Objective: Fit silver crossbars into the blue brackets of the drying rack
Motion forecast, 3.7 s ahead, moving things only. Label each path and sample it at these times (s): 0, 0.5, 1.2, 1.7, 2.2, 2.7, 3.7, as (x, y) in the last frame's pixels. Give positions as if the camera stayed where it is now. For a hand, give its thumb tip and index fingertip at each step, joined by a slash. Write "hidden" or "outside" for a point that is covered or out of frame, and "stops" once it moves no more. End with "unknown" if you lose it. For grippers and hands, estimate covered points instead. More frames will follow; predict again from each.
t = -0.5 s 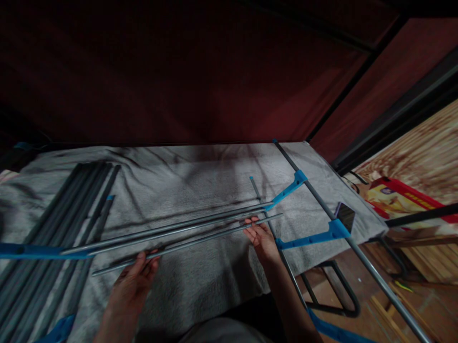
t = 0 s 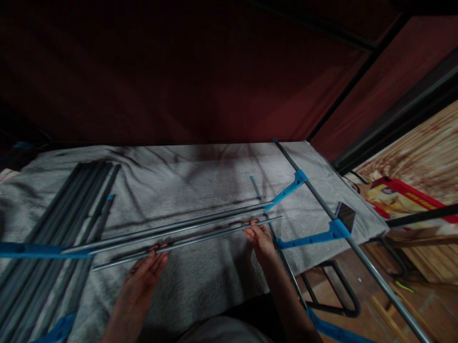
right hand: (252, 221)/(253, 224) (247, 226)/(250, 225) (246, 230)/(249, 227) (246, 229)/(249, 228) (246, 230)/(248, 229) (246, 229)/(248, 229) (248, 226)/(250, 230)

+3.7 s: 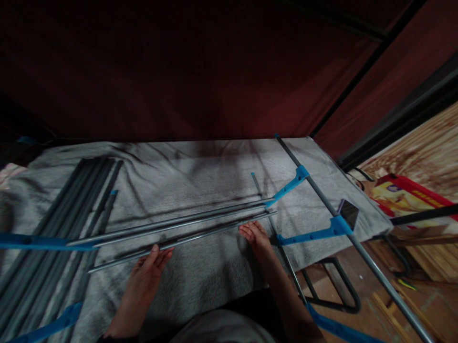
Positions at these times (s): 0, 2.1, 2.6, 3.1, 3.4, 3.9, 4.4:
silver metal crossbar: (189, 240) (191, 242) (197, 236) (239, 226) (244, 227) (249, 227) (227, 231)
right hand: (248, 222)/(251, 226) (272, 219)/(277, 218) (263, 212)/(263, 209) (270, 215)/(270, 209) (256, 224)/(255, 216) (237, 234)/(236, 226) (238, 229)/(236, 226)

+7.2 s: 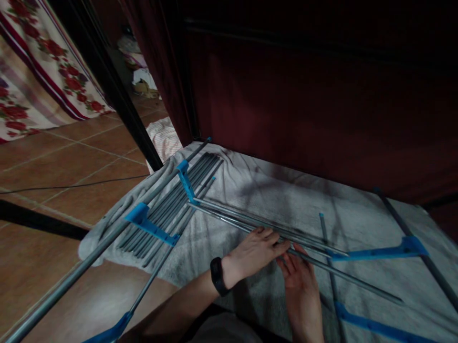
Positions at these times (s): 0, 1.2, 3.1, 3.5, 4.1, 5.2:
silver metal crossbar: (279, 246) (273, 250) (276, 250) (269, 248) (262, 233) (306, 234)
left hand: (278, 252)/(287, 247) (242, 241)/(249, 239) (246, 253)/(253, 250) (248, 237)/(249, 237) (253, 226)/(256, 227) (305, 247)/(302, 241)
right hand: (296, 257)/(295, 249) (306, 264)/(305, 261) (302, 262)/(301, 260) unknown

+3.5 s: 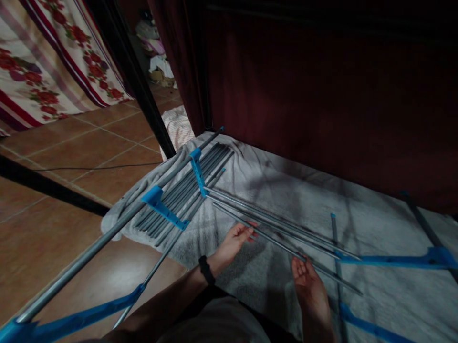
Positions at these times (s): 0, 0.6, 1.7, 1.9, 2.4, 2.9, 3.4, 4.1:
silver metal crossbar: (276, 242) (269, 227) (323, 233) (318, 260) (279, 253) (275, 249) (273, 248) (270, 246)
left hand: (255, 229)/(256, 230) (261, 218)/(264, 220) (316, 245)/(312, 239) (325, 267)/(333, 264) (272, 250)/(280, 248) (261, 244)/(269, 244) stops

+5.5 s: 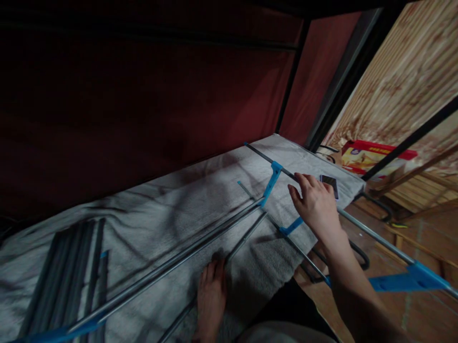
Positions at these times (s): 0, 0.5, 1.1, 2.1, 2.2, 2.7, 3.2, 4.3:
left hand: (216, 274)/(223, 261) (213, 277)/(223, 259) (215, 276)/(223, 262) (218, 271)/(219, 264) (219, 263)/(219, 251) (220, 235)/(224, 227) stops
right hand: (291, 186)/(293, 176) (292, 181)/(292, 177) (289, 182)/(288, 176) (266, 216)/(261, 206) (265, 214)/(262, 204) (263, 209)/(259, 206) stops

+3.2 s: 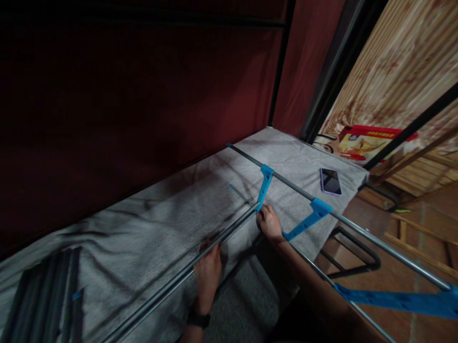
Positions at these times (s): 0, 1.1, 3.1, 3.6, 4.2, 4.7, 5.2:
left hand: (215, 250)/(220, 242) (217, 249)/(221, 241) outside unknown

